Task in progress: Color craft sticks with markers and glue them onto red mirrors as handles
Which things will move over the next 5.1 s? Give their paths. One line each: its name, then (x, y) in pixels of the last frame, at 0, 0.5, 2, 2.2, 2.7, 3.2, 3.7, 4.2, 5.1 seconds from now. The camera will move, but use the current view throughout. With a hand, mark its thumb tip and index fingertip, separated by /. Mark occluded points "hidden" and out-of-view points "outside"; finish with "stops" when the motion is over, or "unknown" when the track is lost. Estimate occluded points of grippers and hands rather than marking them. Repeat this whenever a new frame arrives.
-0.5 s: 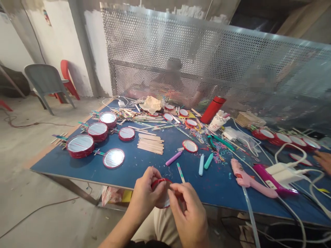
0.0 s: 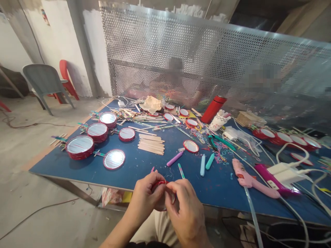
round red-rimmed mirror: (161, 194) (163, 191) (163, 189) (164, 193) (167, 202) (162, 210) (162, 211) (157, 220) (164, 199)
left hand: (162, 183)/(164, 186) (163, 182)/(166, 186) (162, 173)/(163, 173) (160, 175)/(164, 177) (170, 180)/(169, 186) (170, 183)/(168, 190) (171, 185)/(167, 192) (170, 197)/(166, 205) (165, 174)/(162, 181)
right hand: (172, 188)/(167, 189) (175, 185)/(171, 190) (229, 167)/(229, 174) (228, 168)/(230, 174) (189, 176)/(185, 182) (176, 185)/(172, 190) (171, 185)/(167, 192) (178, 186)/(172, 193) (178, 206)/(171, 215)

